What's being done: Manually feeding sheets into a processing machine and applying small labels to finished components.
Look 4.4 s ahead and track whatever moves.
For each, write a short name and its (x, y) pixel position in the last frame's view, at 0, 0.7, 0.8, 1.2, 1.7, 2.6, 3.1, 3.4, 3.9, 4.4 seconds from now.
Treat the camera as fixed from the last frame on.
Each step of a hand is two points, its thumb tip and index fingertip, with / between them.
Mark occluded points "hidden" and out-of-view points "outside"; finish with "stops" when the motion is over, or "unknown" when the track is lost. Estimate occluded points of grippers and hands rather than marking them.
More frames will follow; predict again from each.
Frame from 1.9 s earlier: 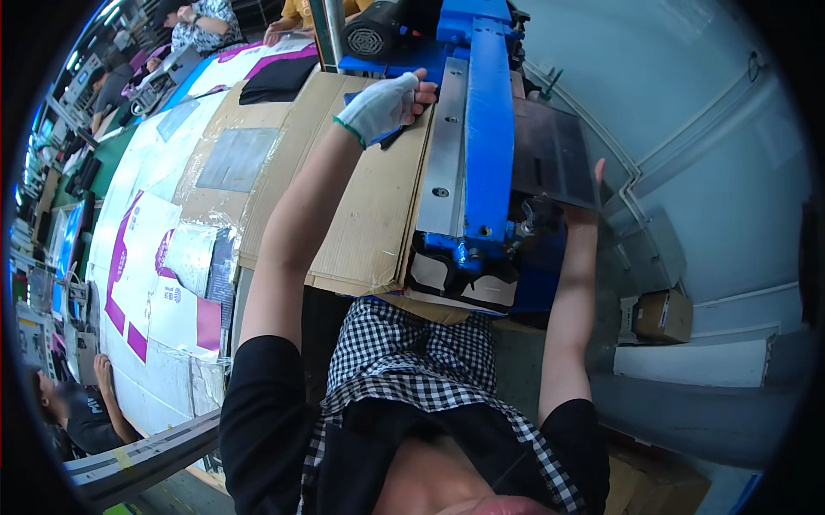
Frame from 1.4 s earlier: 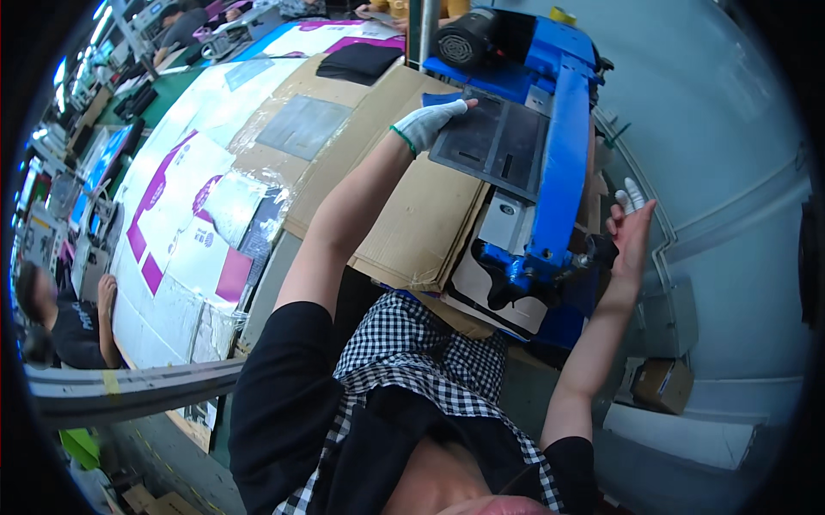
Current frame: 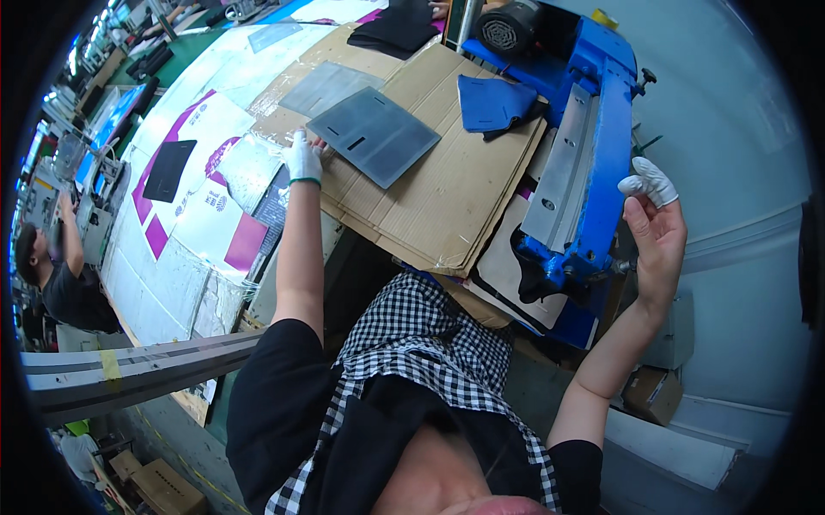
dark grey slotted sheet: (374, 135) (540, 53) (623, 89) (690, 204) (617, 202) (601, 91) (663, 214) (625, 202) (541, 127) outside
left hand: (298, 127)/(304, 133) (421, 30)/(428, 28) (523, 12)/(529, 25) (636, 92)/(617, 106) (545, 96)/(542, 121) (526, 11)/(523, 20) (593, 73)/(597, 105) (555, 83)/(564, 113) (523, 89)/(508, 99) outside
right hand: (625, 201)/(637, 162) (706, 172)/(674, 149) (729, 181)/(700, 156) (741, 255)/(731, 235) (659, 217)/(641, 204) (691, 223)/(674, 203) (706, 259)/(697, 239) (669, 230)/(647, 205) (693, 235)/(660, 202) (646, 208)/(658, 172)

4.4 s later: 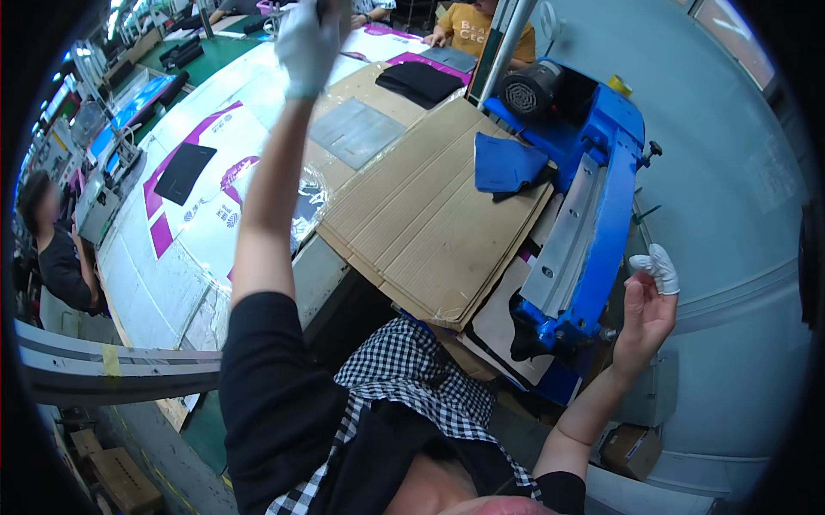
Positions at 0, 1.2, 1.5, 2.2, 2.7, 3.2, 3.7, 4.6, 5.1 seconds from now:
dark grey slotted sheet: (330, 19) (371, 54) (371, 54) hidden hidden hidden hidden hidden hidden
left hand: (326, 9)/(319, 8) (491, 242)/(491, 251) (490, 242)/(491, 251) unknown
right hand: (637, 283)/(652, 250) (636, 286)/(639, 268) stops

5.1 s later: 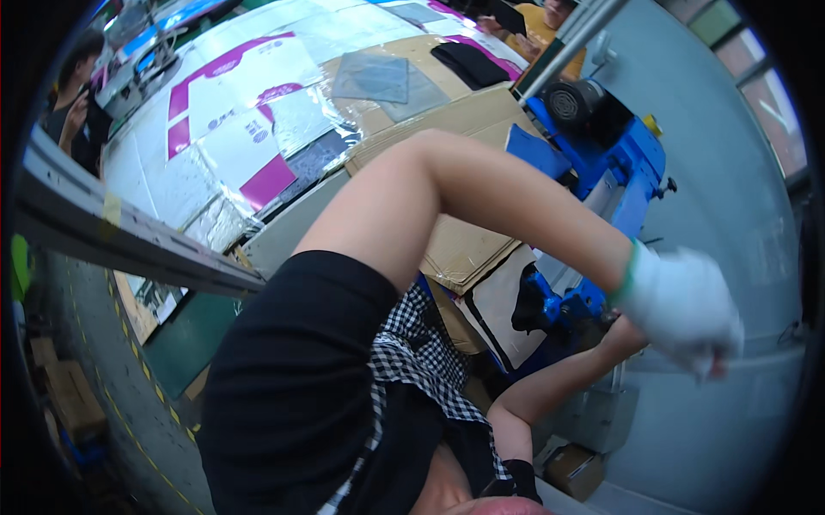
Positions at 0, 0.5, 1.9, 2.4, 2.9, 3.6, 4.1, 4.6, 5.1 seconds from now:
dark grey slotted sheet: hidden hidden (407, 96) (536, 83) (668, 310) (592, 241) (543, 157) (674, 292) (615, 282)
left hand: (700, 372)/(705, 349) (690, 473)/(703, 462) (404, 61)/(402, 59) (497, 51)/(497, 56) (674, 244)/(661, 233) (574, 180)/(560, 190) (539, 96)/(528, 102) (665, 189)/(661, 205) (603, 167)/(594, 188)

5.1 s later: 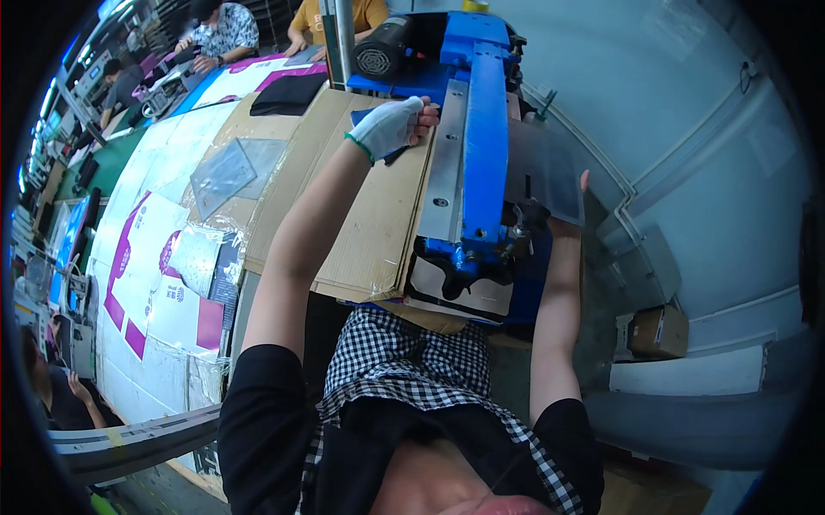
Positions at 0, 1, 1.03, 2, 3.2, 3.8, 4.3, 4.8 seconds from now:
dark grey slotted sheet: (535, 170) (127, 113) (112, 108) hidden (174, 141) stops
dark grey slotted sheet: hidden (255, 256) (255, 256) (255, 256) (548, 126) (564, 165) (471, 150) (371, 100)
left hand: (426, 89)/(432, 115) (124, 130)/(120, 134) (120, 120)/(114, 126) (267, 256)/(261, 262) outside (408, 55)/(416, 70) (412, 106)/(412, 118) (318, 67)/(322, 75)
right hand: (586, 174)/(561, 157) (502, 170)/(507, 134) (503, 170)/(507, 133) (520, 162)/(534, 126) (647, 111)/(631, 92) (613, 168)/(596, 165) (565, 160)/(548, 163) (582, 165)/(569, 165)

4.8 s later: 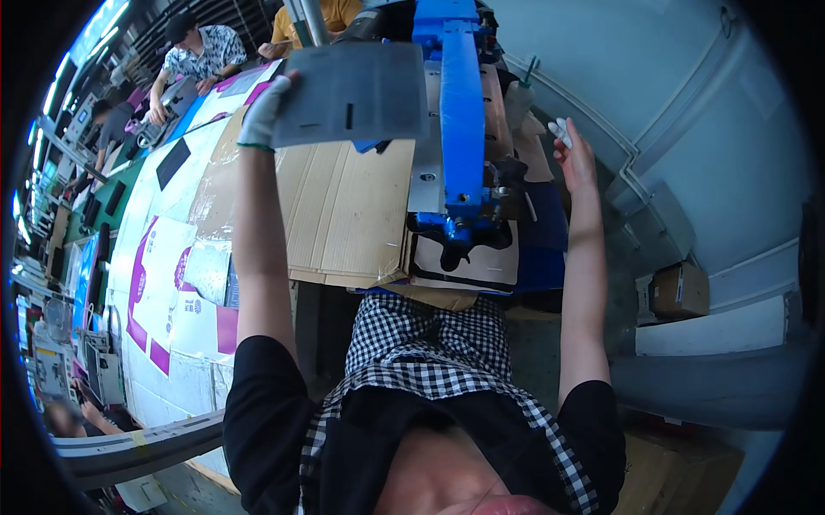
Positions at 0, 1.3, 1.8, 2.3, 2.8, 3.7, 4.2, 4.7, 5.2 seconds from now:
dark grey slotted sheet: (351, 93) (427, 116) (220, 116) (141, 317) stops
left hand: (294, 72)/(301, 78) (386, 95)/(391, 115) (198, 128)/(197, 132) (215, 209)/(224, 218) (368, 204)/(375, 196) (430, 253)/(438, 248) (411, 256)/(416, 246) (415, 248)/(427, 241) (426, 179)/(434, 177)
right hand: (571, 124)/(559, 126) (579, 121)/(541, 120) (581, 95)/(547, 80) (480, 151)/(476, 115) (480, 128)/(475, 114) (465, 131)/(474, 146) (426, 120)/(434, 136) (471, 123)/(472, 118) (495, 109)/(490, 104)

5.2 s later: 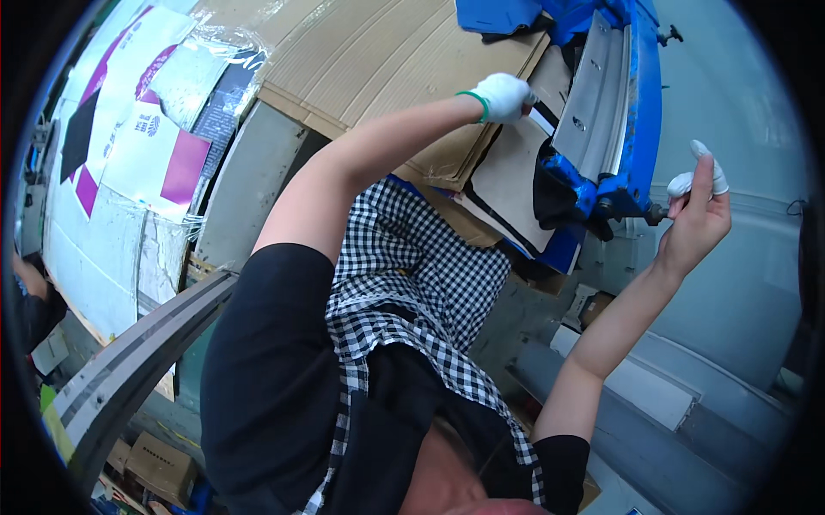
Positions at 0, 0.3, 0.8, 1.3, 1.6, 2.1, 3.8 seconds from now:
left hand: (515, 101)/(521, 104) (529, 94)/(533, 95) (524, 104)/(530, 103) (512, 114)/(525, 113) (498, 69)/(511, 63) (487, 99)/(501, 95) (480, 80)/(495, 80)

